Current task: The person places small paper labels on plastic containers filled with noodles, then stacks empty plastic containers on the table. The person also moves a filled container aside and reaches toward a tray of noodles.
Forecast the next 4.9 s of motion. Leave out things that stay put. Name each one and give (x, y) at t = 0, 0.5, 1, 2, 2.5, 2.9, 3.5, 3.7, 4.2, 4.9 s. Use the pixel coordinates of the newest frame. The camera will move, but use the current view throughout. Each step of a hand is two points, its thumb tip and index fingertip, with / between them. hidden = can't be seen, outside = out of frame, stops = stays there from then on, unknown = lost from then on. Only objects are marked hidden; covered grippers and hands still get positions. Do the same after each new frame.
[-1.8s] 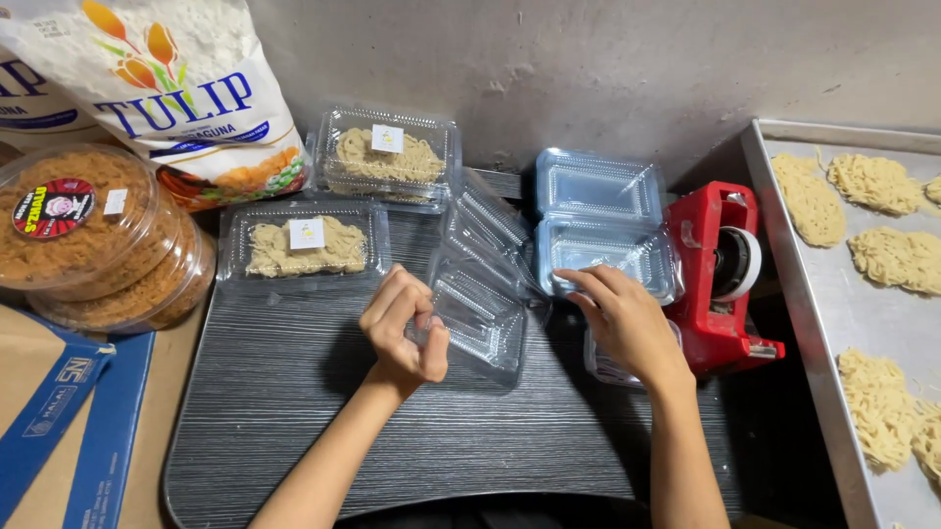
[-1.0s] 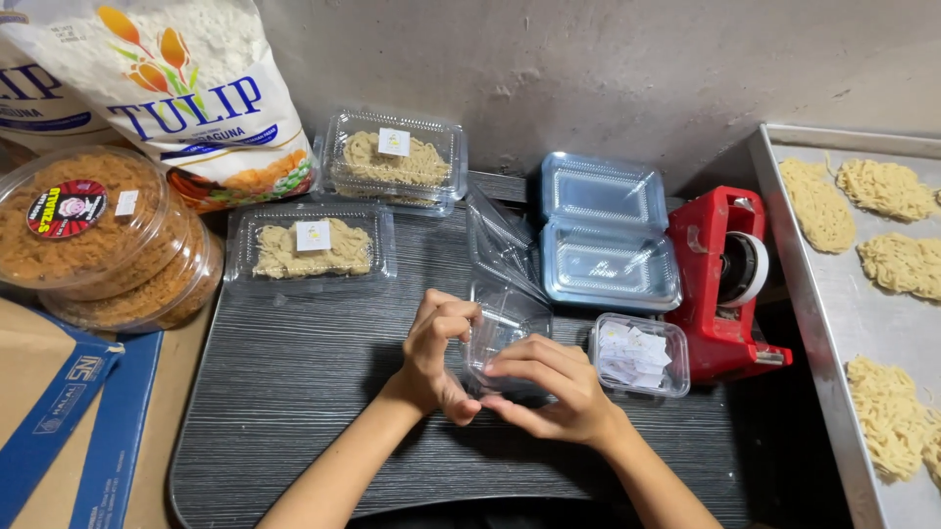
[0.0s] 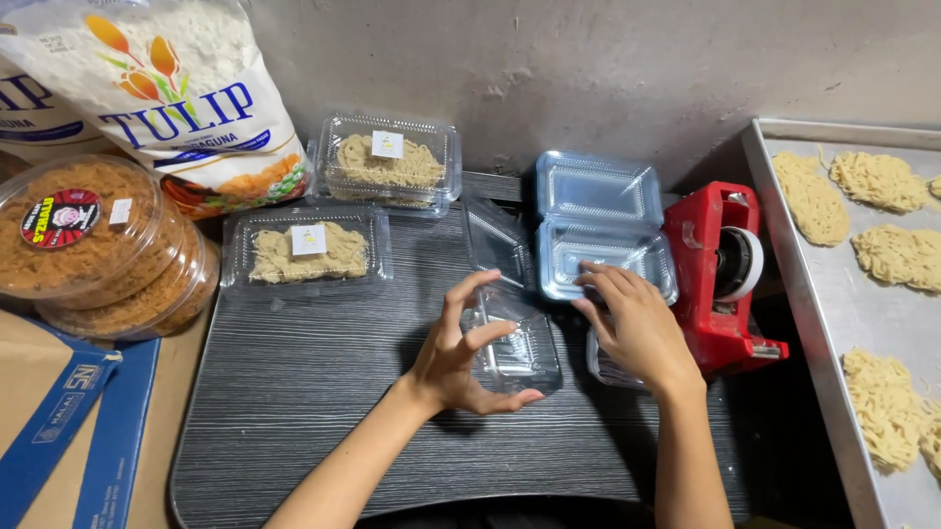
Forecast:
bunch of clear plastic clamshell containers: (509, 301) (497, 290) (504, 287) (506, 290) (508, 291) (507, 292) (508, 292) (507, 293) (504, 291) (489, 295)
left hand: (541, 395)/(511, 327) (532, 391)/(540, 330) (539, 406)/(527, 340) (541, 408)/(533, 344) (538, 411)/(528, 341) (536, 411)/(525, 339) (532, 402)/(522, 338) (535, 403)/(518, 338) (538, 395)/(520, 328) (505, 385)/(515, 319)
right hand: (577, 302)/(580, 287) (504, 395)/(512, 373) (520, 396)/(523, 385) (520, 393)/(523, 385) (520, 406)/(523, 388) (520, 398)/(520, 386) (524, 404)/(524, 372) (530, 401)/(522, 373) (538, 381)/(525, 357) (647, 305)/(640, 282)

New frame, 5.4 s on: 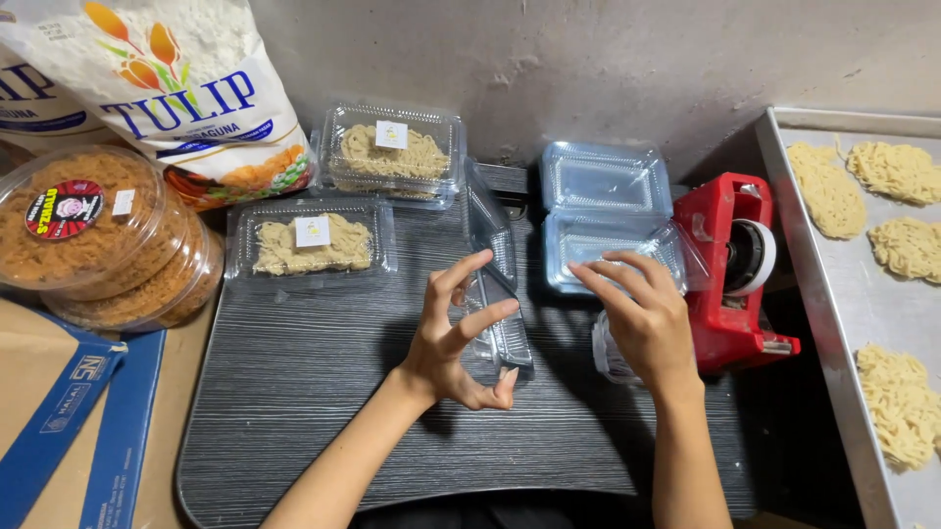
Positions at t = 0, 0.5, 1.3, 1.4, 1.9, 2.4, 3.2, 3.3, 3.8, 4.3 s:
clear plastic clamshell container: hidden hidden hidden hidden hidden hidden (605, 225) (647, 225) (610, 219) (610, 222)
left hand: (514, 373)/(519, 308) (525, 375)/(522, 312) (539, 384)/(542, 319) (536, 380)/(538, 311) (525, 369)/(542, 304) (514, 370)/(532, 300) (508, 359)/(497, 299) (511, 360)/(497, 303) (519, 364)/(508, 297) (538, 368)/(529, 296)
right hand: (602, 276)/(576, 271) (550, 348)/(542, 317) (525, 370)/(519, 363) (529, 362)/(521, 356) (520, 363)/(517, 350) (518, 351)/(505, 346) (702, 296)/(680, 286) (710, 304)/(710, 293) (604, 290)/(589, 278) (526, 387)/(529, 347)

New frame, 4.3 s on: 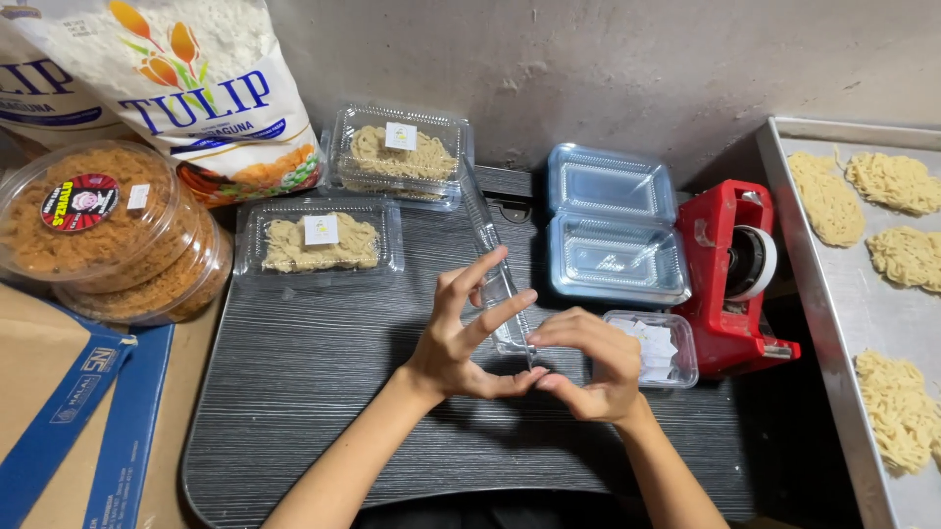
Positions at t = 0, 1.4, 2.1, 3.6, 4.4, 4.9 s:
bunch of clear plastic clamshell containers: (497, 267) (502, 278) (485, 272) (516, 282) (515, 286) (508, 283)
clear plastic clamshell container: hidden hidden (647, 209) (615, 224) stops
left hand: (541, 367)/(533, 295) (512, 363)/(524, 299) (456, 318)/(468, 275) (538, 383)/(526, 326) (528, 384)/(526, 328) (508, 366)/(510, 319)
right hand: (529, 385)/(532, 346) (549, 335)/(540, 335) (691, 308)/(680, 306) (519, 379)/(513, 361) (521, 373)/(513, 356) (516, 353)/(513, 342)

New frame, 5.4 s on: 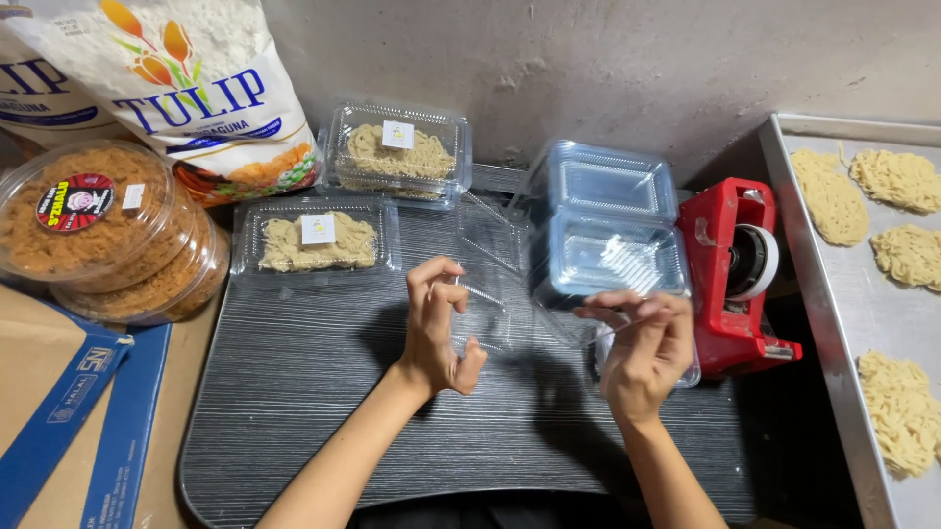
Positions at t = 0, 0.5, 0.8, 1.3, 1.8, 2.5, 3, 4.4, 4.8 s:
bunch of clear plastic clamshell containers: (485, 275) (486, 274) (493, 275) (490, 288) (483, 293) stops
clear plastic clamshell container: (581, 253) (618, 224) stops
labeled clear container of noodles: (318, 240) (318, 240) (318, 240) (318, 240) (318, 240) (318, 240) (320, 242) (402, 137) (402, 135)
left hand: (472, 344)/(458, 318) (486, 342)/(472, 312) (513, 338)/(488, 324) (490, 346)/(470, 336) (484, 304)/(464, 313) (404, 254)/(378, 210) (353, 294)/(339, 203) (414, 181)/(437, 113) (421, 179)/(430, 108)
right hand: (672, 311)/(641, 316) (600, 279)/(583, 270) (602, 304)/(577, 281) (601, 288)/(585, 283) (484, 393)/(484, 376) (465, 386)/(455, 372) (457, 420)/(444, 370) (445, 101)/(451, 112) (439, 88)/(459, 117)

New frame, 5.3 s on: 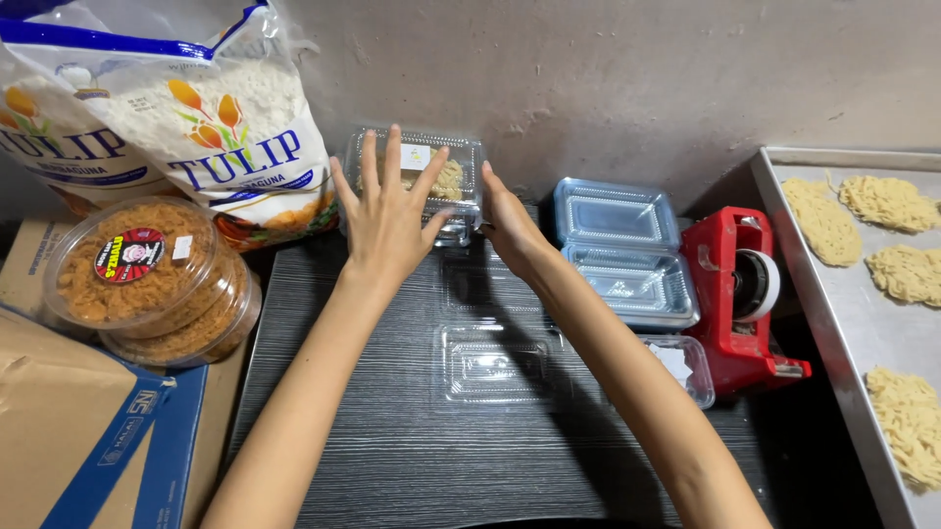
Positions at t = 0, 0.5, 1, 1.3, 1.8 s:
left hand: (445, 217)/(446, 154) (524, 310)/(511, 279) (773, 377)/(770, 350) outside outside/(938, 370)
right hand: (483, 147)/(484, 171) (563, 282)/(597, 225) outside outside outside

